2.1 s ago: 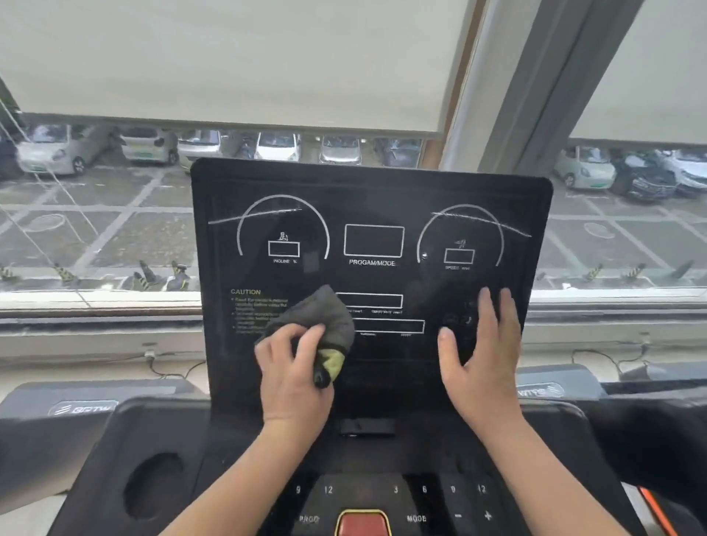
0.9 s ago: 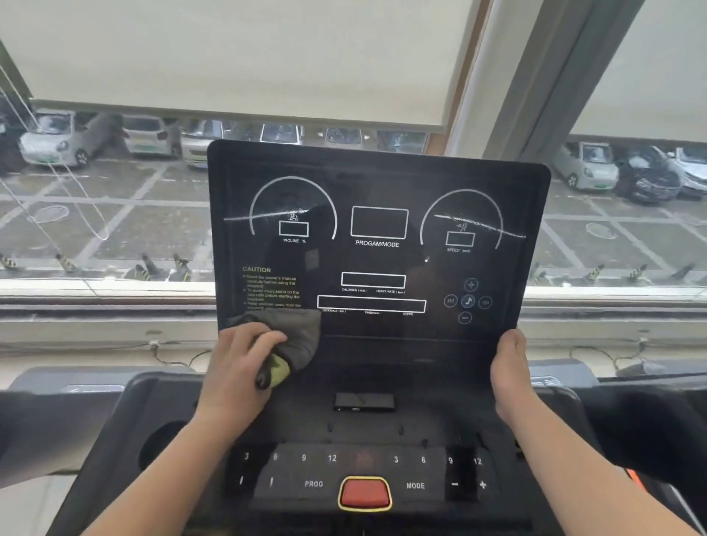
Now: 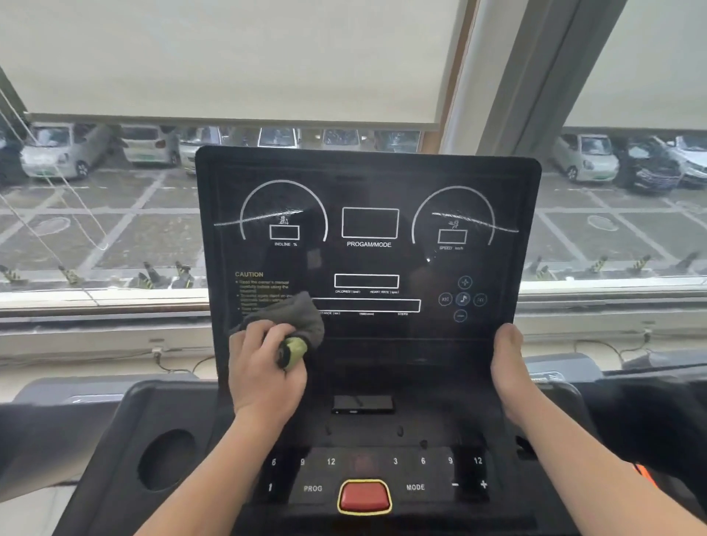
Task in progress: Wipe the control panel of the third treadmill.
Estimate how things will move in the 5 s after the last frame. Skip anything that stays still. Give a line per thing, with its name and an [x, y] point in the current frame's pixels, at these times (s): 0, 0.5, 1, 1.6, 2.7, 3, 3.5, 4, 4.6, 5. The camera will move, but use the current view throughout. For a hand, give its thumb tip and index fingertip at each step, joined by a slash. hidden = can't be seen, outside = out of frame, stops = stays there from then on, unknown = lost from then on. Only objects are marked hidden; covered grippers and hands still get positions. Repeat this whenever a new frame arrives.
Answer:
dark gray and green cleaning cloth: [287, 327] [443, 346] [475, 347] [501, 353] [449, 342] [508, 352] [400, 354] [235, 367] [259, 439] [255, 442]
left hand: [290, 354]/[292, 334] [435, 376]/[440, 353] [450, 380]/[467, 345] [486, 384]/[494, 355] [444, 363]/[446, 346] [490, 385]/[501, 356] [388, 377]/[396, 358] [227, 389]/[231, 371] [264, 467]/[271, 424] [196, 460]/[206, 443]
right hand: [507, 324]/[503, 323] [515, 327]/[500, 319] [525, 330]/[495, 323] [520, 327]/[491, 338] [528, 329]/[494, 323] [536, 332]/[502, 344] [454, 337]/[441, 367] [303, 410]/[295, 447] [267, 464]/[265, 425] [226, 519]/[249, 462]

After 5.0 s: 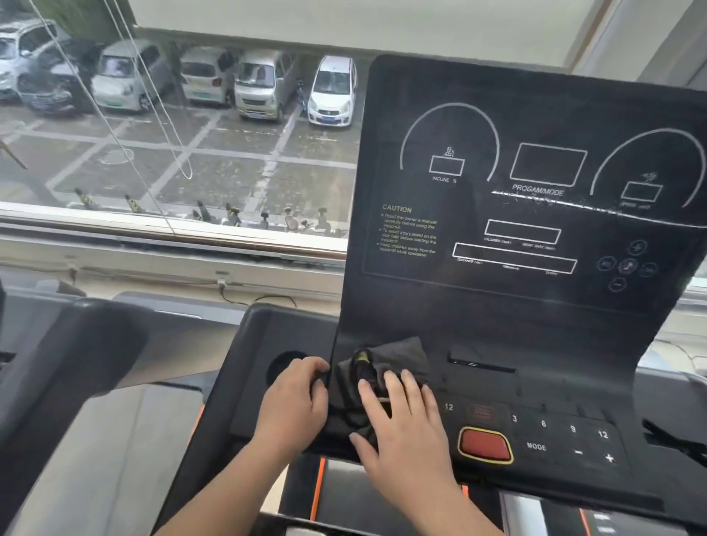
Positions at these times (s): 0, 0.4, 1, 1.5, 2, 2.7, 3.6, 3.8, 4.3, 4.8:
dark gray and green cleaning cloth: [378, 376] [378, 358] [393, 347] [391, 404] [436, 334] [529, 343] [467, 396] [397, 388] [485, 393] [535, 401]
left hand: [320, 382]/[328, 368] [323, 375]/[319, 383] [324, 373]/[318, 393] [338, 352]/[343, 369] [348, 345]/[352, 360] [416, 330]/[424, 341] [358, 355]/[362, 352] [355, 358]/[361, 353] [365, 360]/[365, 360] [451, 377]/[457, 376]
right hand: [356, 438]/[369, 393] [359, 386]/[368, 371] [361, 369]/[379, 360] [384, 437]/[397, 417] [442, 351]/[445, 335] [534, 358]/[541, 345] [471, 429]/[483, 412] [396, 420]/[408, 404] [491, 403]/[500, 395] [540, 417]/[543, 404]

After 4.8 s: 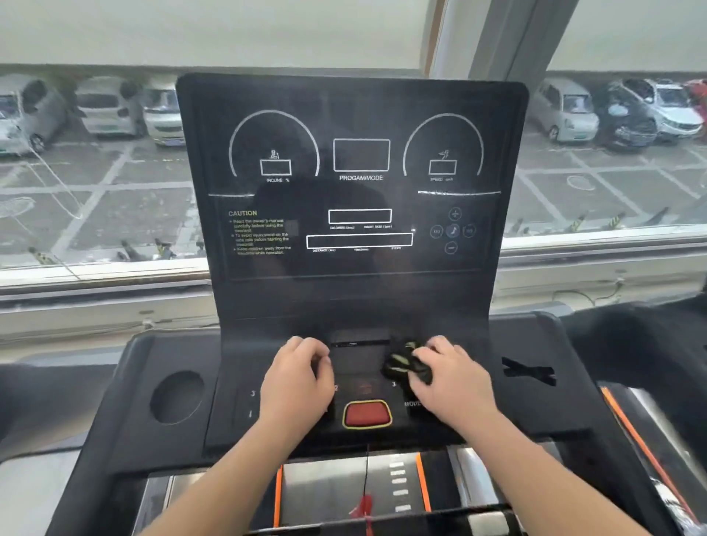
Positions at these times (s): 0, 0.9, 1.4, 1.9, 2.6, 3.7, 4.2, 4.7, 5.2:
dark gray and green cleaning cloth: [407, 364] [407, 373] [444, 370] [480, 350] [471, 351] [413, 346] [419, 345] [451, 349] [476, 349]
left hand: [323, 359]/[328, 357] [365, 350]/[370, 347] [426, 369]/[434, 360] [476, 387]/[476, 342] [482, 378]/[464, 354] [428, 360]/[402, 350] [435, 352]/[406, 347] [461, 374]/[446, 340] [475, 371]/[465, 339]
right hand: [410, 376]/[415, 364] [422, 392]/[421, 379] [438, 393]/[433, 373] [538, 362]/[522, 346] [534, 386]/[511, 356] [485, 346]/[482, 329] [491, 348]/[480, 332] [504, 336]/[489, 330] [517, 327]/[487, 326]

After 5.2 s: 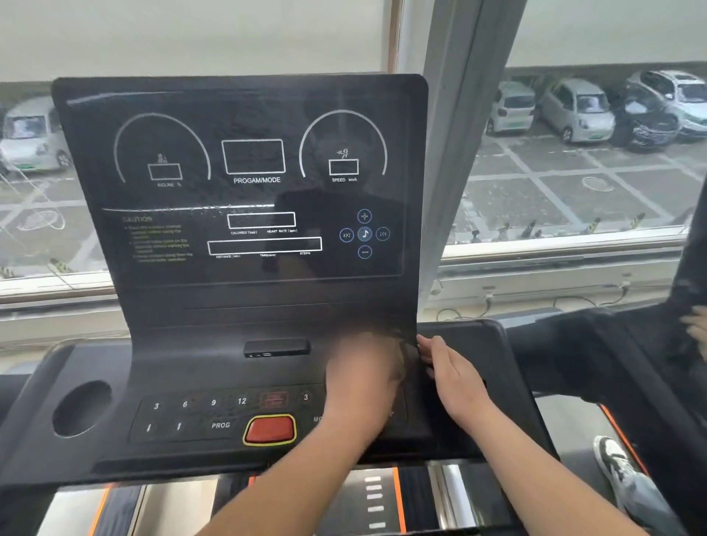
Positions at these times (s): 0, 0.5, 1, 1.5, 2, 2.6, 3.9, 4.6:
dark gray and green cleaning cloth: [398, 360] [354, 341] [342, 357] [332, 359] [381, 425] [353, 376] [163, 403] [159, 413]
left hand: [395, 384]/[386, 350] [367, 354]/[342, 324] [357, 378]/[332, 347] [342, 367]/[313, 335] [391, 422]/[371, 398] [348, 394]/[352, 360] [154, 431]/[169, 389] [118, 419]/[139, 388]
right hand: [435, 337]/[414, 335] [418, 338]/[410, 358] [417, 343]/[410, 337] [415, 345]/[413, 337] [417, 342]/[409, 349] [420, 341]/[409, 364] [204, 408]/[201, 406] [133, 468]/[160, 416]

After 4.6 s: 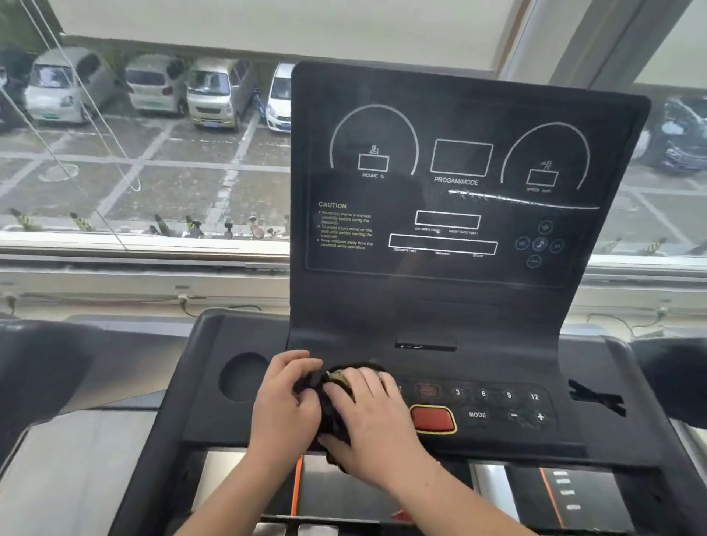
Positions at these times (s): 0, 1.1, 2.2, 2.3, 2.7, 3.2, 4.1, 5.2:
dark gray and green cleaning cloth: [337, 392] [372, 307] outside [339, 58] [356, 234] [359, 77] [566, 104] [532, 258]
left hand: [300, 393]/[323, 367] [315, 371]/[340, 356] [308, 55]/outside [343, 105]/[332, 34] [357, 271]/[356, 231] [373, 121]/[360, 71] [552, 143]/[560, 95] [509, 293]/[533, 256]
right hand: [322, 441]/[331, 394] [365, 306]/[386, 300] [432, 97]/[440, 60] [447, 82]/[457, 50] [450, 102]/[458, 74] [468, 99]/[466, 62] [636, 106]/[615, 86] [603, 245]/[569, 252]

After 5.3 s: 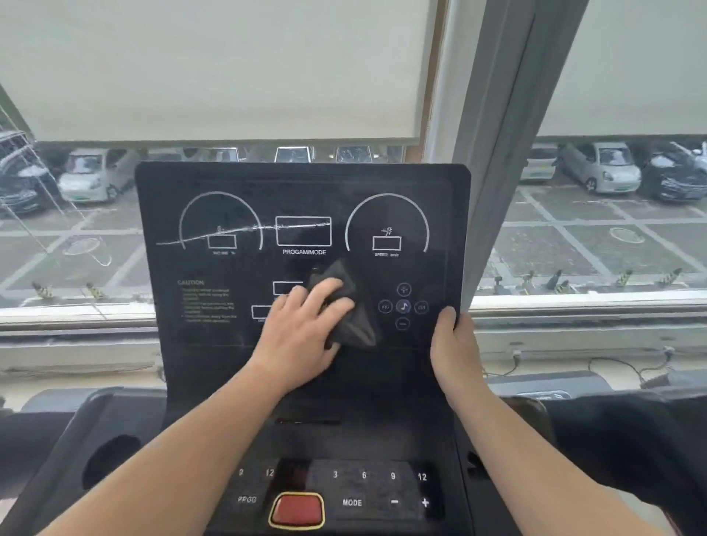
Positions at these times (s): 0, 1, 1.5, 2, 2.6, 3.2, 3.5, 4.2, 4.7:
dark gray and green cleaning cloth: [344, 306] [304, 343] [458, 392] [413, 469] [196, 469] [191, 497] outside [432, 524] outside
left hand: [332, 347]/[343, 303] [305, 389]/[305, 346] [432, 420]/[458, 388] [408, 490]/[415, 464] [180, 477]/[199, 456] [169, 507]/[180, 489] outside/[196, 535] outside/[411, 513] outside
right hand: [453, 311]/[441, 316] [441, 315]/[446, 308] [503, 379]/[474, 385] [470, 413]/[448, 416] [275, 449]/[252, 463] [235, 471]/[212, 485] [280, 490]/[254, 508] outside outside

